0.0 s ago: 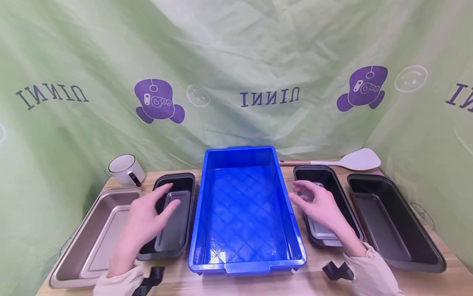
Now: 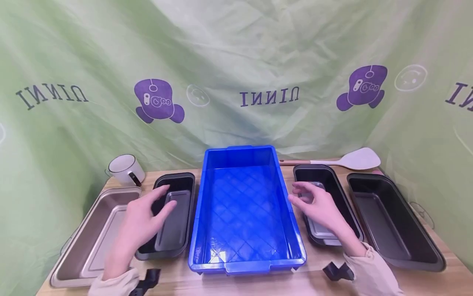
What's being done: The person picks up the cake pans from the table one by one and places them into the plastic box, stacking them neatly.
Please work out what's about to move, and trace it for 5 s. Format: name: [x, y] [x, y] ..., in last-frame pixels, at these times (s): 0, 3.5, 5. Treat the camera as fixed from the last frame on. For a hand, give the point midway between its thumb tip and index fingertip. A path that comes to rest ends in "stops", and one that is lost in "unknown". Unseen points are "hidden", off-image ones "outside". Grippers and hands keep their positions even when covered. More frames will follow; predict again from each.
gold loaf pan: [100, 236] hidden [168, 168]
right hand: [291, 191] [287, 206] [287, 206]

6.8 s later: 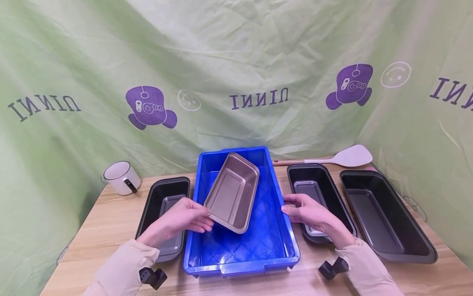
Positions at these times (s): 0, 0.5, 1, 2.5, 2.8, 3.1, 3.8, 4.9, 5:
left hand: [212, 219] [217, 231] [215, 226] [141, 227] [124, 237] [117, 245] [130, 263] [135, 267] [135, 267]

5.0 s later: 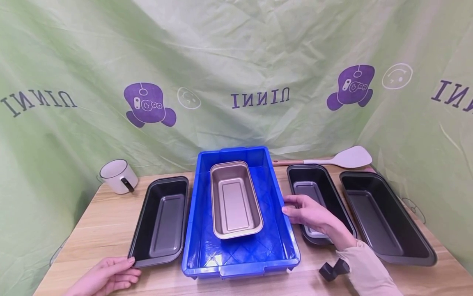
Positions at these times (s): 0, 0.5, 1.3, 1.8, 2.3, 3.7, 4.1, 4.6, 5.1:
black loaf pan: [160, 220] [165, 223] [157, 213] [156, 199] [169, 182] [223, 186] [228, 189] [231, 190] [235, 195]
left hand: [132, 268] [137, 271] [132, 261] [131, 246] [146, 228] [199, 215] [209, 216] [211, 221] [212, 229]

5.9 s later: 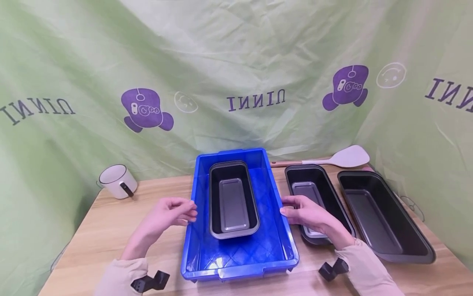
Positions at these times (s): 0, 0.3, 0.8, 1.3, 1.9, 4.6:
right hand: [279, 208] [279, 207] [279, 207] [281, 205] [344, 193] unknown

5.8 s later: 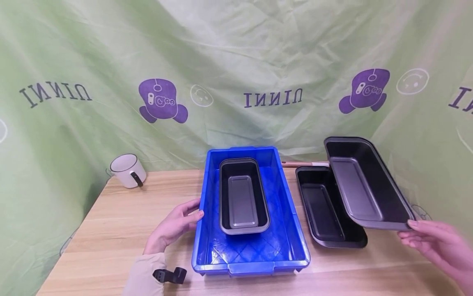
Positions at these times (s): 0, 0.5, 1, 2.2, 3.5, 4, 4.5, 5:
black loaf pan: [367, 183] [325, 163] [294, 159] [246, 186] [243, 195] stops
right hand: [413, 228] [363, 204] [326, 194] [270, 209] [271, 209] [301, 199] [345, 204] [374, 220]

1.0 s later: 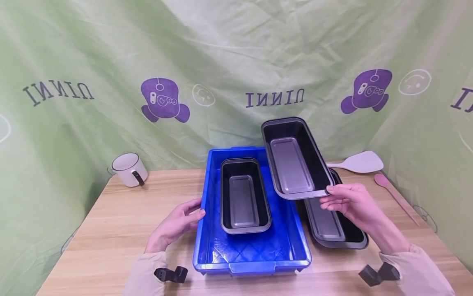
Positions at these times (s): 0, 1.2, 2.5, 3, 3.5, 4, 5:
black loaf pan: [296, 159] [248, 186] [244, 194] stops
right hand: [328, 194] [271, 209] [273, 209] [303, 199] [347, 204] [376, 221] [370, 249]

